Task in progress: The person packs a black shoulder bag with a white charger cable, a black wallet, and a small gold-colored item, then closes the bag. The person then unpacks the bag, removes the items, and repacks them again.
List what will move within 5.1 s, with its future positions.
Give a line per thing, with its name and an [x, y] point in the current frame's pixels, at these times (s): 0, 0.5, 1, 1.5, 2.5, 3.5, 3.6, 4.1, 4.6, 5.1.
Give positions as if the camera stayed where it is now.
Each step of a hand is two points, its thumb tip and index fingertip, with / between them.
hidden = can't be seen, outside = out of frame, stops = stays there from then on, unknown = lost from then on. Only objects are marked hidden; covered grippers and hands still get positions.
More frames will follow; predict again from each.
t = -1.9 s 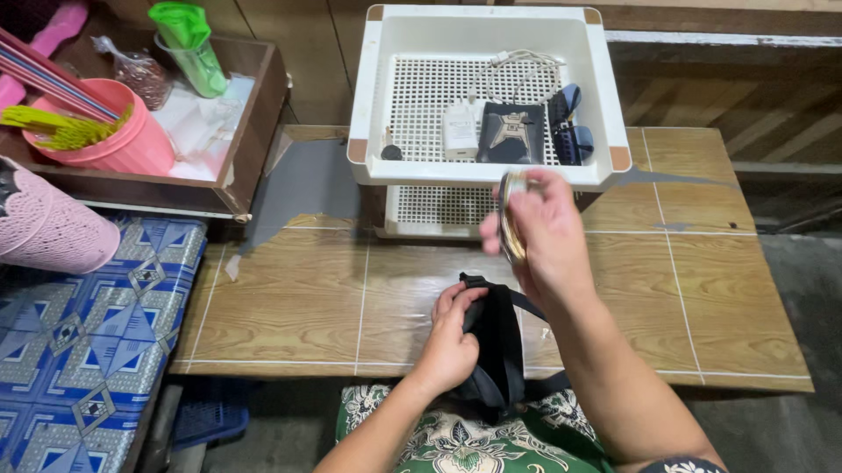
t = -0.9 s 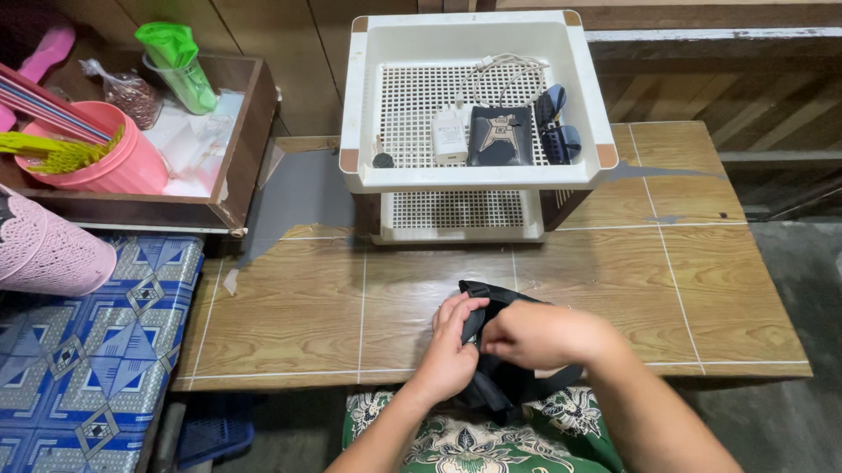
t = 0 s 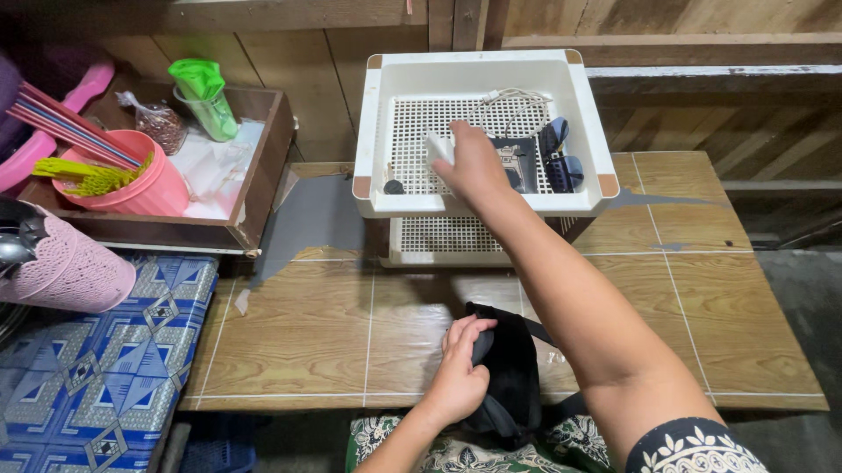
black shoulder bag: [504, 372] [504, 380] [508, 383] [512, 384] [504, 384] [493, 394] [490, 393] [490, 387] stops
white charger adapter: [438, 151] [455, 226] [473, 302] [491, 379] hidden hidden hidden hidden hidden hidden
black wallet with emblem: [516, 164] [516, 164] [516, 164] [510, 170] [521, 383] hidden hidden hidden hidden hidden
white charger cable: [516, 112] [516, 112] [516, 112] [516, 112] [516, 112] [516, 112] [516, 112] [516, 112] [505, 120] [495, 123]
left hand: [476, 371]/[492, 323] [476, 374]/[491, 327] [474, 377]/[491, 333] [476, 377]/[491, 331] [469, 380]/[485, 335] [470, 386]/[479, 337] [467, 384]/[476, 335] stops
right hand: [434, 161]/[453, 122] [501, 386]/[496, 370] [468, 373]/[459, 362] [507, 172]/[542, 147] [525, 392]/[528, 336] [474, 388]/[473, 382] [475, 401]/[476, 386] [526, 147]/[540, 84] [509, 151]/[506, 134] [516, 136]/[508, 128]

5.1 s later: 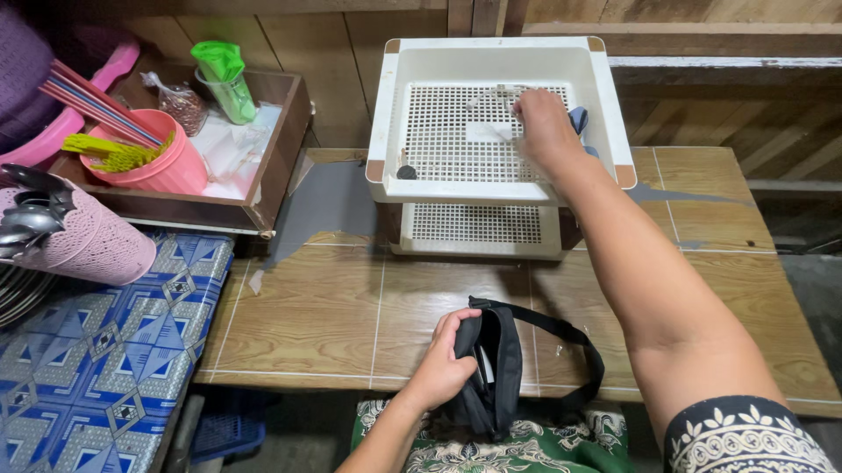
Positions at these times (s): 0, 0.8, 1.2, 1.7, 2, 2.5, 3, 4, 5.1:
black shoulder bag: [487, 368] [503, 378] [485, 377] [494, 383] [490, 382] [489, 380] [498, 378] [498, 381] [489, 380]
white charger cable: [507, 108] [518, 368] [497, 384] hidden hidden hidden [514, 427] stops
dark sunglasses: [580, 130] [580, 130] [580, 130] [580, 130] [580, 130] [580, 130] [580, 130] [576, 164] hidden
right hand: [527, 121]/[519, 113] [558, 380]/[551, 377] [509, 392]/[512, 393] [479, 385]/[474, 373] [471, 380]/[469, 379] [497, 392]/[480, 368] [580, 160]/[611, 150] [577, 191]/[592, 184] [486, 395]/[486, 379]

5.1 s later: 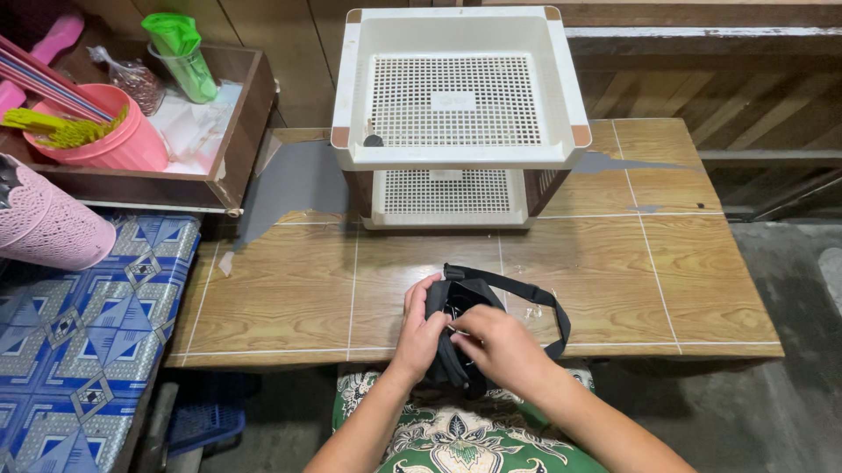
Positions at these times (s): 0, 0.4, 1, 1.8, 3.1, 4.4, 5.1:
black shoulder bag: [460, 331] [471, 334] [471, 330] [479, 315] [474, 303] [476, 306] [477, 309]
left hand: [443, 317]/[437, 277] [462, 336]/[438, 273] [465, 333]/[437, 278] [460, 293]/[448, 261] [489, 374]/[475, 372] [490, 385]/[476, 388] [428, 324]/[431, 347]
right hand: [457, 342]/[456, 328] [495, 321]/[492, 285] [491, 333]/[493, 300] [508, 295]/[485, 262] [506, 366]/[495, 358] [484, 239]/[484, 237] [517, 259]/[499, 251]

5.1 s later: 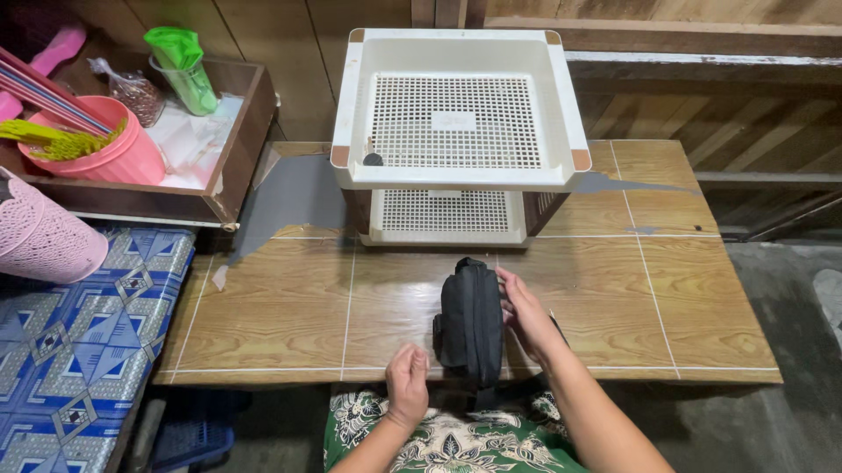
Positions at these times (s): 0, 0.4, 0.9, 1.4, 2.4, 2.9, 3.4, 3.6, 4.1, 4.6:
black shoulder bag: [471, 326] [467, 327] [488, 333] [487, 332] [483, 328] [484, 328] [495, 331] stops
left hand: [421, 342]/[423, 365] [475, 350]/[463, 309] [515, 354]/[507, 313] [477, 344]/[467, 298] [471, 334]/[474, 310] [470, 331]/[472, 310] [469, 333]/[472, 311] [475, 335]/[475, 311] [518, 292]/[511, 282] [513, 284]/[502, 288]
right hand: [511, 275]/[493, 267] [495, 304]/[469, 299] [541, 302]/[529, 292] [496, 337]/[499, 311] [484, 332]/[485, 313] [492, 332]/[492, 312] [581, 335]/[588, 318] [587, 356]/[587, 317] [522, 304]/[523, 292] [534, 325]/[532, 310]

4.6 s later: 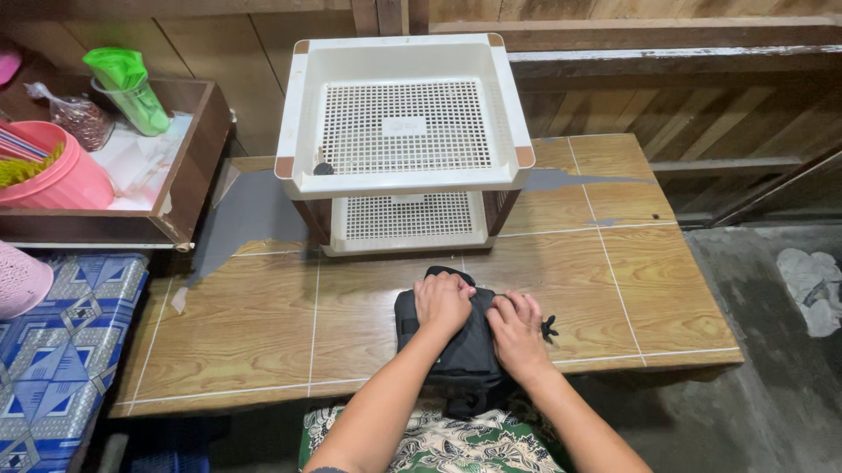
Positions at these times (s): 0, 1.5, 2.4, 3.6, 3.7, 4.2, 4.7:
key with black head: [324, 167] [324, 167] [388, 141] hidden hidden hidden hidden
left hand: [473, 288]/[463, 292] [470, 316]/[454, 279] [462, 323]/[470, 306] [465, 331]/[482, 328] [467, 331]/[477, 328] [470, 355]/[468, 331] [479, 383]/[475, 381]
right hand: [495, 326]/[491, 312] [371, 174]/[369, 165] [394, 153]/[407, 134] [482, 336]/[470, 329] [481, 339]/[469, 332] [522, 360]/[519, 349] [493, 372]/[496, 366]

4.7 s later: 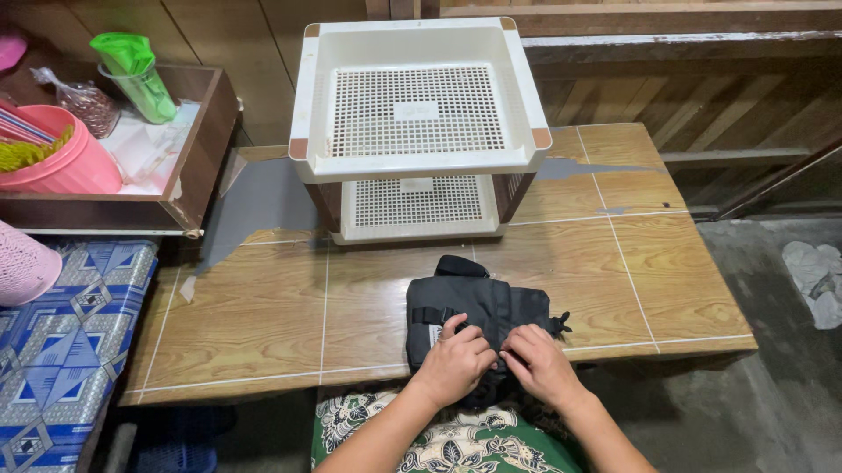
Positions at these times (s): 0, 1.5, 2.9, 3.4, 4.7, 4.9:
left hand: [491, 366]/[487, 363] [446, 331]/[442, 308] [433, 324]/[427, 303] [434, 324]/[429, 303] [438, 326]/[433, 304] [432, 318]/[424, 301]
right hand: [504, 355]/[508, 349] [559, 308]/[565, 314] [469, 330]/[462, 304] [470, 329]/[463, 305] [498, 324]/[511, 307] [497, 316]/[499, 299]

